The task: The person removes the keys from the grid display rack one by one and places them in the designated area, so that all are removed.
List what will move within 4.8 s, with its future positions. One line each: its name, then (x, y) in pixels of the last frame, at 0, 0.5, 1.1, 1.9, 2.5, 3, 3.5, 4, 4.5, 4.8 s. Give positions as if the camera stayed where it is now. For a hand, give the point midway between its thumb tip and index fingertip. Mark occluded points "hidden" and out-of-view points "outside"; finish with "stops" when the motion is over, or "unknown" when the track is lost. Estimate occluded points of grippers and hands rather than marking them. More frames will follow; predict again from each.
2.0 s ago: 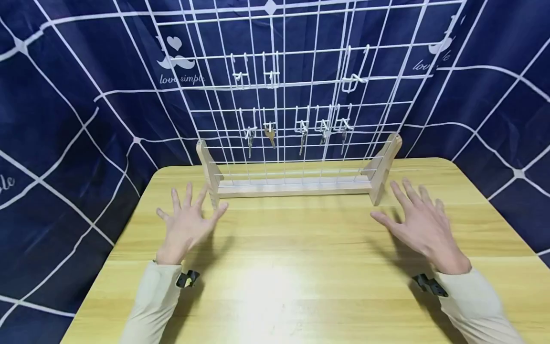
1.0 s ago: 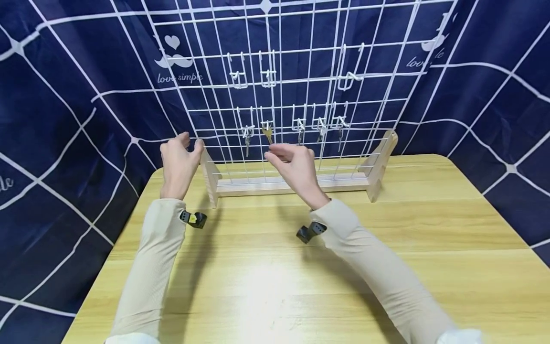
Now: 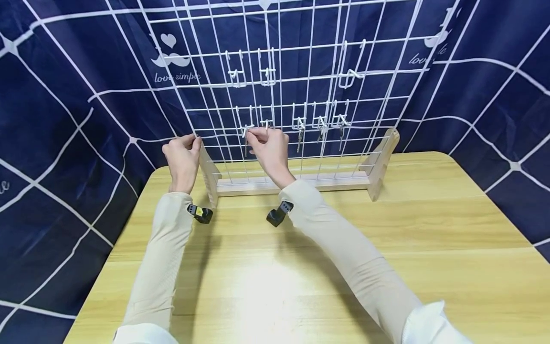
small silver key on a ring: (247, 142) (249, 143) (252, 147) (254, 151) (261, 168) (269, 181) (271, 195) (276, 205) stops
right hand: (253, 132) (257, 129) (260, 131) (261, 135) (268, 153) (277, 169) (280, 184) (284, 193) (283, 195) (284, 199)

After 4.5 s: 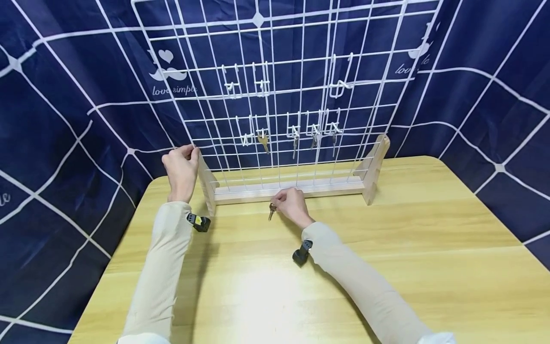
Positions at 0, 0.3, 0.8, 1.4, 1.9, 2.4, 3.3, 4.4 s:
right hand: (280, 201) (280, 205) (281, 213) (278, 216) (278, 218) (274, 155) (272, 137) (268, 137)

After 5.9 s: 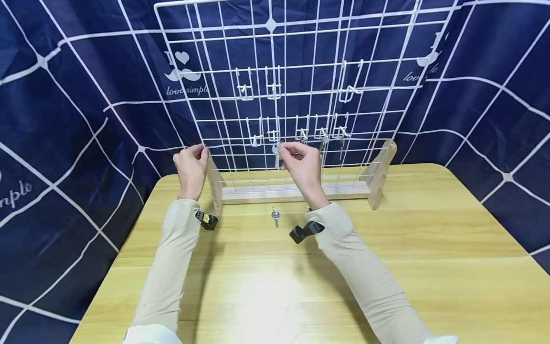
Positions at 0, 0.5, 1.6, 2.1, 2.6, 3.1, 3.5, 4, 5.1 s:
small silver key on a ring: (277, 155) (284, 172) (289, 192) (289, 201) (288, 210) (287, 216) stops
right hand: (287, 146) (294, 164) (297, 186) (298, 195) (296, 205) (295, 213) (296, 214) (295, 214) (300, 205)

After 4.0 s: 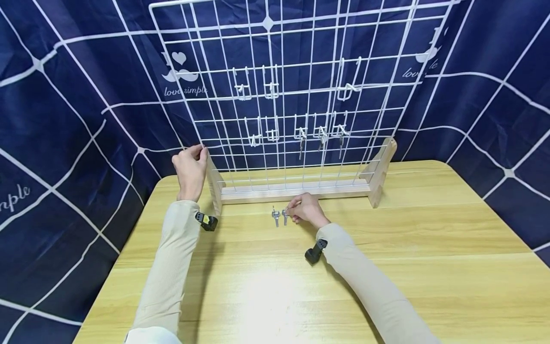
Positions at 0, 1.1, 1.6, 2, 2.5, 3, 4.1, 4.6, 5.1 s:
small silver key on a ring: (302, 145) (302, 145) (302, 145) (303, 146) (303, 151) (300, 154) (308, 171) (304, 197) (301, 211)
left hand: (211, 145) (212, 145) (212, 145) (212, 145) (212, 148) (212, 148) (213, 155) stops
right hand: (295, 213) (300, 204) (306, 161) (309, 148) (312, 144) (311, 144) (317, 163) (311, 190) (306, 208)

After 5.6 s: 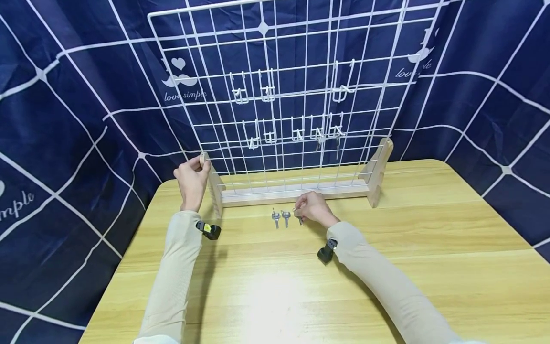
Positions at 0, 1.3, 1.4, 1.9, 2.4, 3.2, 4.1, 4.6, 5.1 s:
small silver key on a ring: (321, 142) (321, 142) (321, 142) (321, 142) (321, 142) (318, 144) (313, 149) (315, 150) (320, 154)
right hand: (304, 213) (305, 214) (305, 214) (306, 213) (322, 178) (327, 142) (325, 138) (326, 137) (331, 142)

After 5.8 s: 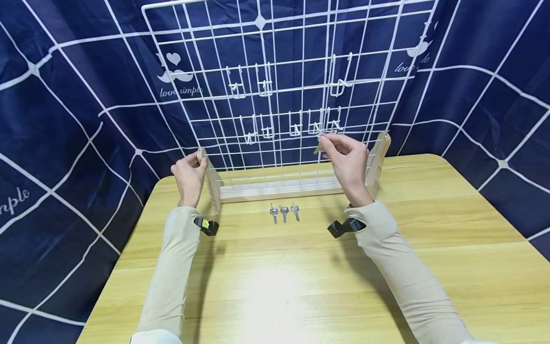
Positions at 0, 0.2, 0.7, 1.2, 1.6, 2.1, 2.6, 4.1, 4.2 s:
small silver key on a ring: (319, 148) (319, 148) (319, 153) (320, 162) (319, 170) (316, 180) (315, 191) (308, 208) (308, 208)
right hand: (330, 138) (330, 137) (331, 143) (331, 153) (330, 162) (325, 172) (322, 183) (314, 206) (314, 207)

